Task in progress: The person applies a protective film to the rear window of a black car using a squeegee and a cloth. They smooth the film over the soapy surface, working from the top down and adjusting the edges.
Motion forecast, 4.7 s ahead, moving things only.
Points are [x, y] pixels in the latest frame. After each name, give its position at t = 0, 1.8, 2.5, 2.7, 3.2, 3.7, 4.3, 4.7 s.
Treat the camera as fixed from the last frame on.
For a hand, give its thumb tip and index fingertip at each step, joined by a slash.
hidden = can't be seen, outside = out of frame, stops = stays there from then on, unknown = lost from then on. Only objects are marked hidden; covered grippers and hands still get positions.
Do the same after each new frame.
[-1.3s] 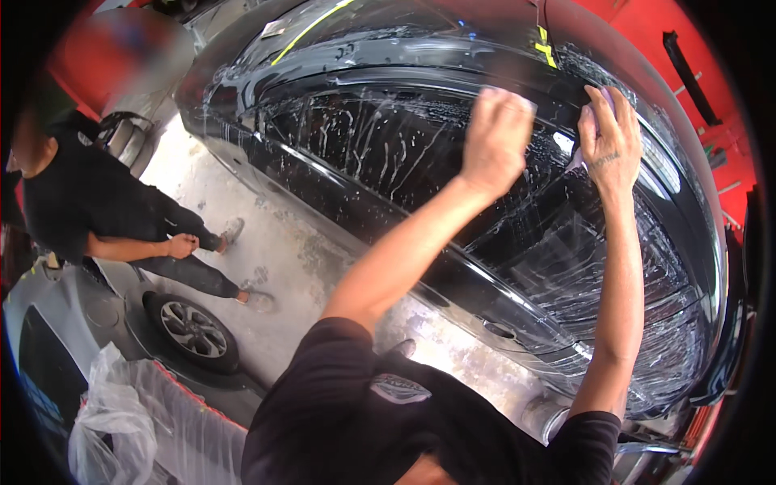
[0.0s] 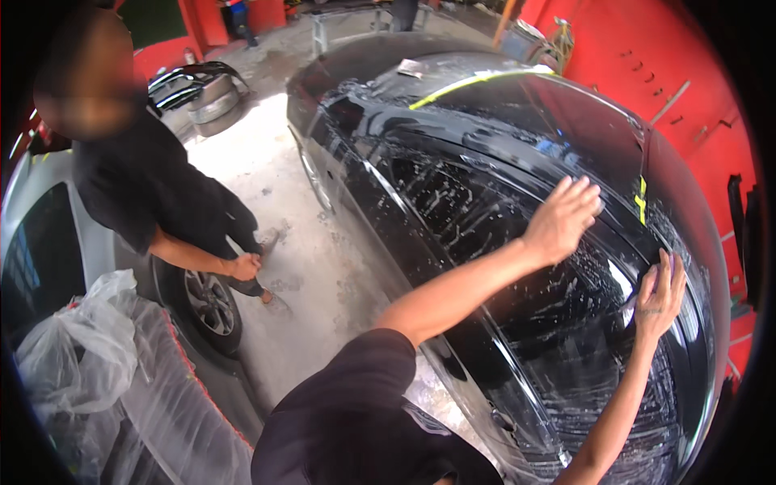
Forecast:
gray sandpaper sheet with yellow backing: [587, 202] [498, 138] [441, 121] [437, 123] [430, 125] [429, 119] [389, 297] [409, 284]
small purple cloth: [661, 274] [649, 290] [648, 291] [651, 287] [632, 264] [628, 249] [580, 196] [579, 198]
left hand: [588, 218]/[592, 203] [512, 156]/[509, 140] [477, 145]/[478, 131] [448, 129]/[445, 117] [446, 136]/[446, 125] [440, 125]/[439, 116] [386, 283]/[385, 283] [408, 275]/[414, 271]
right hand: [661, 269]/[668, 251] [659, 272]/[666, 254] [659, 273]/[667, 256] [660, 270]/[668, 252] [644, 243]/[651, 226] [636, 227]/[642, 212] [580, 183]/[586, 168] [576, 182]/[585, 168]

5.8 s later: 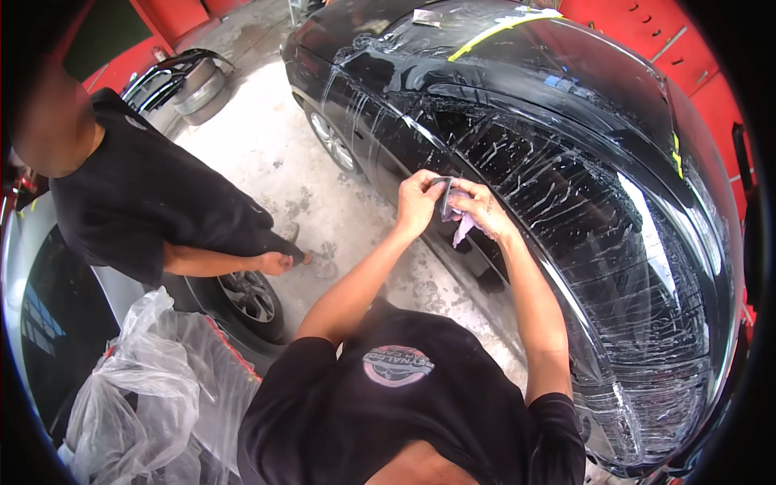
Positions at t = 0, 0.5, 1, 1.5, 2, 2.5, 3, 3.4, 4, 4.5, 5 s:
gray sandpaper sheet with yellow backing: [444, 194] [438, 186] [422, 173] [431, 205] [412, 215] [388, 234] [385, 238] [415, 138] [445, 68] [416, 64] [423, 70]
small purple cloth: [461, 218] [476, 211] [435, 209] [472, 208] [618, 151] [614, 148] [616, 149] [616, 150] [623, 154] stops
left hand: [445, 183]/[445, 183] [419, 174]/[416, 169] [417, 186]/[427, 173] [420, 196]/[428, 195] [406, 215]/[406, 207] [381, 235]/[380, 222] [382, 237]/[381, 221] [413, 138]/[413, 131] [455, 75]/[454, 65] [428, 67]/[425, 59] [445, 74]/[437, 65]
right hand: [452, 201]/[441, 184] [463, 191]/[463, 193] [424, 190]/[423, 180] [462, 192]/[455, 180] [617, 127]/[623, 112] [616, 125]/[621, 112] [617, 124]/[622, 113] [614, 127]/[618, 114] [620, 134]/[622, 119] stops

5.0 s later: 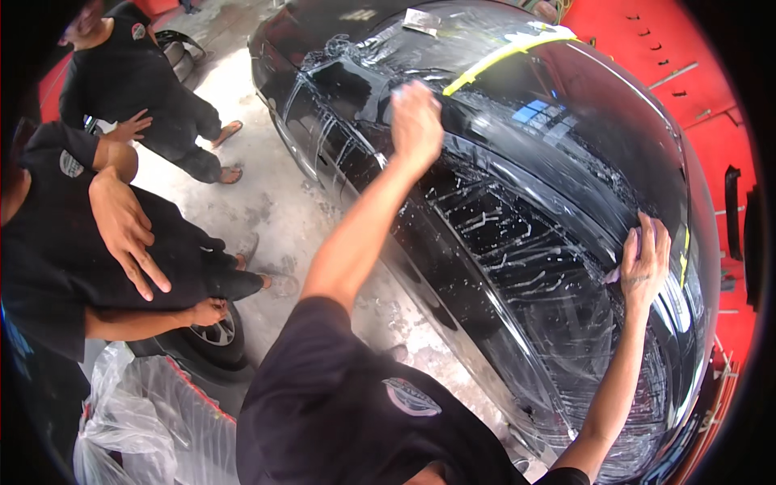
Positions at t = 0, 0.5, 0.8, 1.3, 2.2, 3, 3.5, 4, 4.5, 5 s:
gray sandpaper sheet with yellow backing: [410, 95] [421, 110] [420, 120] [391, 113] [418, 100] [406, 93] [402, 112] [388, 101] [398, 92] [469, 129]
left hand: [437, 104]/[428, 89] [445, 125]/[436, 103] [449, 133]/[436, 110] [411, 113]/[398, 100] [433, 109]/[432, 92] [426, 102]/[425, 86] [429, 116]/[410, 103] [409, 104]/[396, 90] [420, 100]/[414, 86] [478, 137]/[480, 118]

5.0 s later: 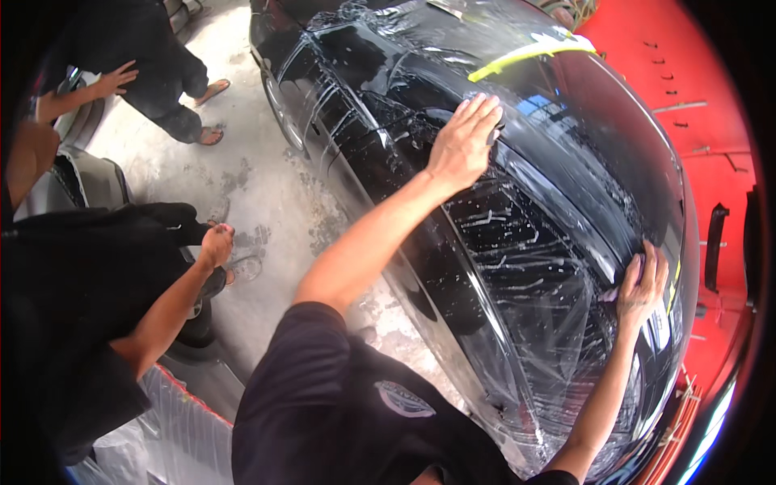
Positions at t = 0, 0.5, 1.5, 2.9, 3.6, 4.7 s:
gray sandpaper sheet with yellow backing: [485, 119] [421, 70] [395, 91] [502, 112] [461, 101] [586, 184]
left hand: [493, 129]/[498, 109] [441, 79]/[437, 61] [416, 92]/[403, 80] [512, 132]/[520, 116] [440, 90]/[441, 77] [588, 220]/[601, 200]

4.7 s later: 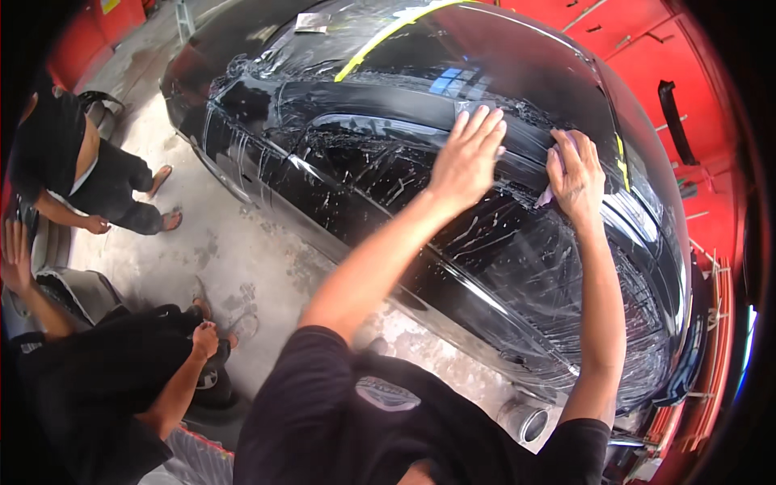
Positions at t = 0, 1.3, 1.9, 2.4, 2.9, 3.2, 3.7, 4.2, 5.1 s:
gray sandpaper sheet with yellow backing: [474, 116] [385, 205] [304, 265] [377, 261] [355, 255] [354, 263] [352, 284] [291, 234] [269, 97]
small purple cloth: [557, 173] [601, 203] [589, 152] [648, 205] [648, 205] [648, 205] [648, 205] [640, 191] [564, 137]
left hand: [493, 146]/[497, 123] [367, 201]/[372, 179] [292, 262]/[299, 251] [347, 234]/[368, 225] [322, 251]/[352, 244] [339, 264]/[348, 252] [338, 279]/[357, 254] [282, 230]/[286, 212] [280, 101]/[279, 87]
right hand: [556, 155]/[557, 134] [602, 174]/[609, 157] [573, 128]/[579, 108] [411, 293]/[412, 248] [383, 263]/[381, 253] [378, 271]/[376, 254] [381, 277]/[376, 263] [639, 188]/[653, 175] [579, 156]/[579, 129]

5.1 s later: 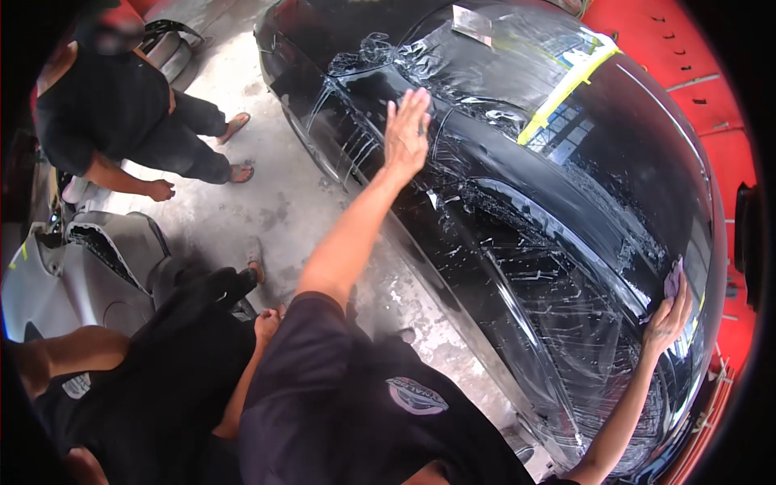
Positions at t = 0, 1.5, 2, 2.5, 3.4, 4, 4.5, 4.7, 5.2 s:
gray sandpaper sheet with yellow backing: [413, 104] [420, 109] [413, 115] [413, 114] [429, 102] [418, 116] [361, 88] [397, 100] [372, 84]
left hand: [427, 115]/[427, 95] [435, 127]/[438, 107] [405, 113]/[402, 93] [432, 128]/[423, 104] [447, 116]/[443, 96] [431, 130]/[423, 105] [386, 93]/[375, 79] [408, 114]/[402, 92] [392, 96]/[388, 75]

